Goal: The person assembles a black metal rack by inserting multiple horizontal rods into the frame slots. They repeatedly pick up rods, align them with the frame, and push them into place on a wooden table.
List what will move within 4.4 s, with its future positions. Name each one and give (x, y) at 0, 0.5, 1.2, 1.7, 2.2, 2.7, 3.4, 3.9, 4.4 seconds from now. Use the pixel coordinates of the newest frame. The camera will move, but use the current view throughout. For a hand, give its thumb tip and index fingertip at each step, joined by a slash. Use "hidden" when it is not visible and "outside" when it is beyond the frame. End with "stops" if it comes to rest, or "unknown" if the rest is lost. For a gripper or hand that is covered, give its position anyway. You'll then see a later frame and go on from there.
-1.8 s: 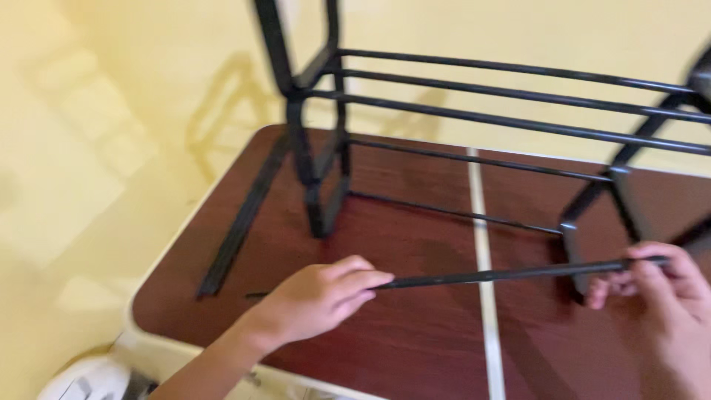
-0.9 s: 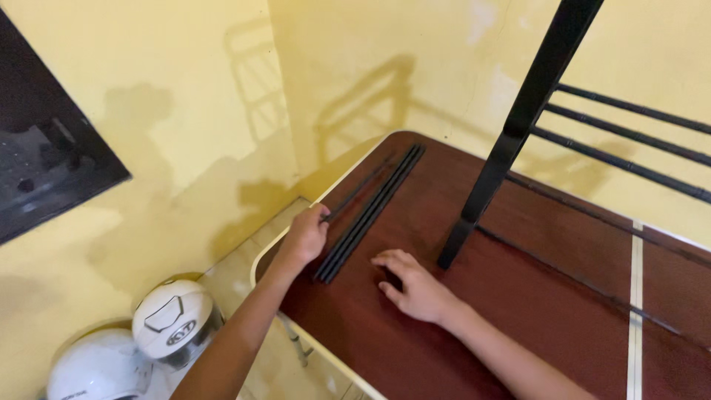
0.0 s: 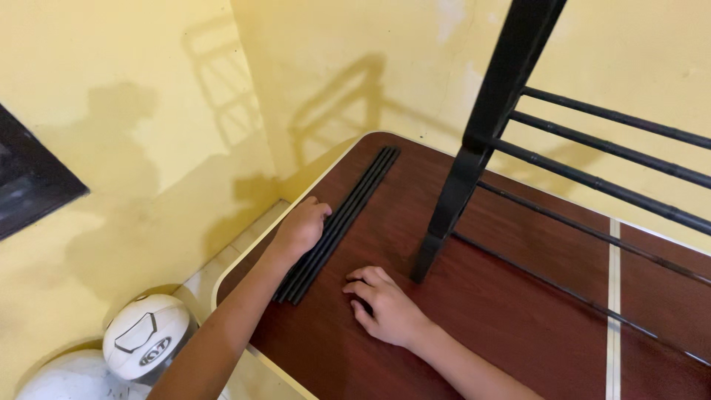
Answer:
black shoe rack frame: (594, 150) (594, 150) (594, 150) (594, 150) (594, 150) outside outside outside outside
thin black rod: (583, 301) (583, 301) (583, 301) (583, 301) (550, 278) (543, 277) (534, 276) (543, 275) (586, 310)
left hand: (320, 218)/(327, 214) (331, 219)/(327, 207) (415, 327)/(417, 324) (557, 330)/(566, 320) (672, 358)/(678, 343) (677, 356)/(666, 346) (681, 362)/(650, 358) (673, 349)/(655, 346) (674, 361)/(635, 352)
right hand: (356, 306)/(346, 292) (401, 346)/(387, 321) (494, 283)/(493, 261) (573, 338)/(578, 310) outside outside outside outside outside

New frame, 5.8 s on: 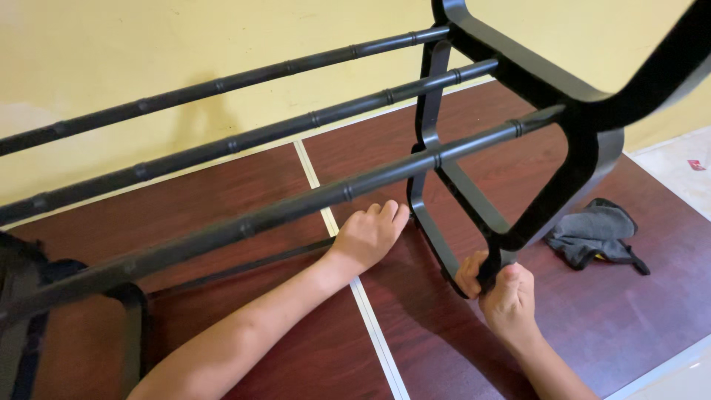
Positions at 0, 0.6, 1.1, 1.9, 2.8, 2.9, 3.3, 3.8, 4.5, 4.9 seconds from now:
black shoe rack frame: (272, 150) (251, 98) (218, 47) (201, 43) (217, 40) (222, 49) (236, 27) (225, 52) (219, 50) (225, 77)
thin black rod: (280, 256) (278, 259) (281, 246) (287, 265) (291, 267) (297, 266) (299, 245) (285, 250) (304, 249) (360, 380)
left hand: (390, 221)/(395, 211) (408, 230)/(403, 229) (413, 225)/(409, 231) (424, 222)/(404, 231) (429, 214)/(408, 236) (427, 212)/(410, 231) (428, 215)/(407, 222) (424, 209)/(401, 222) (448, 248)/(410, 247) outside/(450, 374)
right hand: (518, 273)/(472, 275) (523, 255)/(486, 263) (519, 209)/(490, 227) (529, 198)/(500, 177) (542, 199)/(515, 203) (538, 204)/(513, 199) (538, 203)/(516, 208) (534, 215)/(509, 227) (524, 227)/(502, 236) (506, 239)/(490, 238)

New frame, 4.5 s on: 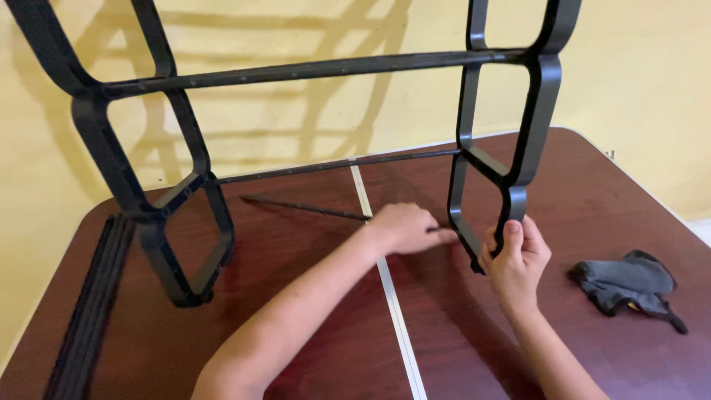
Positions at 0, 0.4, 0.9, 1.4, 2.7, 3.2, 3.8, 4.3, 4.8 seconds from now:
black shoe rack frame: (322, 76) (317, 92) (322, 107) (280, 108) stops
thin black rod: (347, 216) (370, 274) (305, 362) outside outside (34, 334) outside hidden hidden
thin black rod: (339, 164) (339, 164) (339, 164) (339, 164) (339, 164) (339, 164) (339, 164) (339, 164) (300, 168)
left hand: (456, 239)/(429, 243) (477, 337)/(439, 316) outside outside outside outside (193, 344)/(184, 342) (375, 266)/(373, 248) (433, 154)/(422, 147)
right hand: (515, 222)/(500, 231) (502, 233)/(492, 236) (484, 230)/(475, 227) (492, 229)/(502, 221) (49, 313)/(24, 303) (62, 293)/(60, 282) (258, 321)/(251, 297) (415, 267)/(416, 234) (458, 244)/(467, 225)

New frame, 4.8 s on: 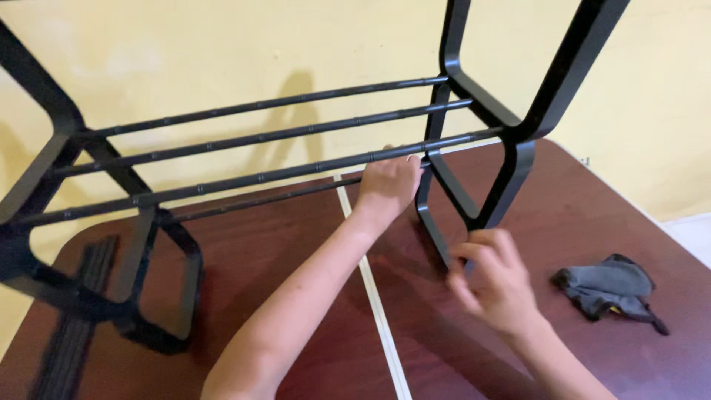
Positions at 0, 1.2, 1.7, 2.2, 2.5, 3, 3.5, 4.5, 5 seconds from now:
black shoe rack frame: (278, 144) (281, 153) (280, 151) (279, 157) (286, 156) (277, 158) (280, 157) (95, 191) (95, 191)
thin black rod: (295, 193) (291, 197) (296, 198) (300, 197) (303, 196) (300, 200) (297, 197) (380, 311) (363, 312)
left hand: (423, 173)/(413, 167) (429, 172)/(413, 181) (429, 175)/(410, 182) (430, 173)/(408, 189) (426, 173)/(410, 167) (427, 176)/(408, 188) (431, 172)/(410, 184) (478, 311)/(472, 278) outside
right hand: (455, 261)/(463, 243) (476, 209)/(482, 207) (476, 209)/(482, 210) (473, 208)/(480, 208) (475, 207)/(479, 209) (473, 209)/(479, 210) (477, 212)/(483, 212) (510, 301)/(496, 276) (464, 205)/(448, 222)

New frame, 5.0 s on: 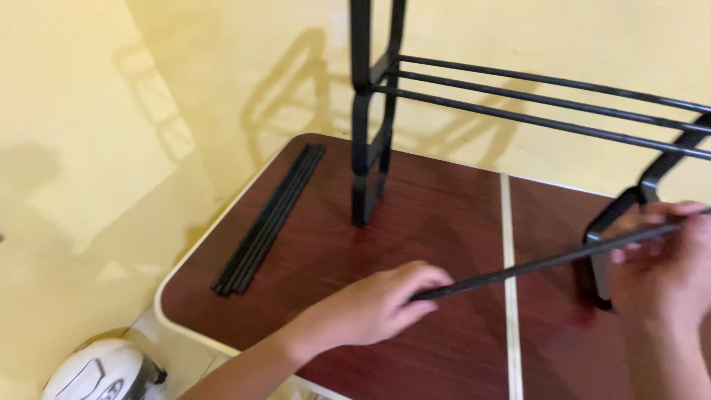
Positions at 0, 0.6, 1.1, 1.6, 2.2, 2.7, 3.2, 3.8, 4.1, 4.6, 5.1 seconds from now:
black shoe rack frame: (539, 111) (539, 111) (539, 111) (539, 111) (539, 111) (537, 118) (535, 126) (496, 218) (486, 220) (489, 221) (479, 214)
thin black rod: (555, 261) (271, 232) (291, 229) (291, 227) (302, 214) stops
thin black rod: (544, 122) (544, 122) (544, 122) (544, 122) (544, 122) (544, 122) (544, 122) (544, 122) (544, 122) (544, 122) (491, 166)
left hand: (435, 307)/(445, 284) (202, 331)/(208, 303) (277, 264)/(277, 241) (288, 255)/(286, 248) (357, 233)/(327, 181) (369, 168)/(359, 145) (370, 172)/(368, 165) (374, 193)/(368, 206) (369, 191)/(365, 202) (379, 148)/(367, 140) (368, 153)/(374, 162)
right hand: (696, 226)/(668, 233) (357, 190)/(343, 175) (304, 249)/(296, 217) (307, 252)/(297, 223) (422, 272)/(412, 228) (676, 317)/outside outside outside (709, 334)/outside (446, 207)/(446, 163) (378, 171)/(383, 191)

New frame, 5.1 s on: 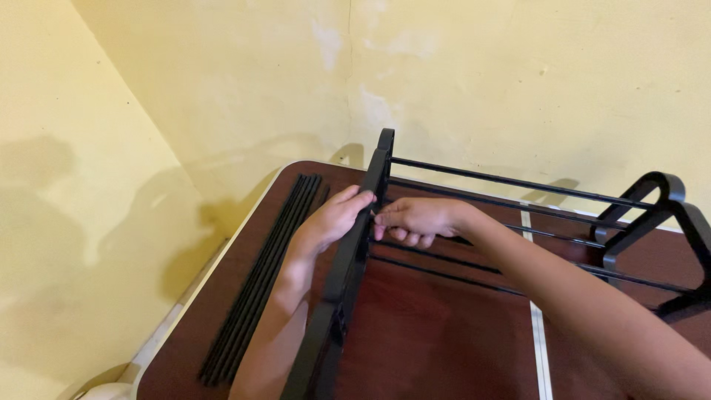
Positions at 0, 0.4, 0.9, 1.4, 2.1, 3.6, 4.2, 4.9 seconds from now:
black shoe rack frame: (494, 261) (493, 263) (488, 262) (493, 265) (493, 261) (535, 303) (532, 296) (535, 295)
thin black rod: (528, 256) (525, 254) (518, 249) (515, 247) (523, 248) (499, 269) (519, 272) (547, 272)
left hand: (367, 196)/(373, 203) (373, 194)/(363, 192) (373, 193)/(377, 202) (374, 193)/(368, 193) (366, 192)/(376, 205) (678, 318)/(665, 326) (681, 320)/(657, 314) outside/(701, 331)
right hand: (380, 219)/(385, 241) (387, 231)/(402, 230) (385, 229)/(399, 230) (382, 227)/(394, 233) (388, 234)/(402, 228) outside outside outside

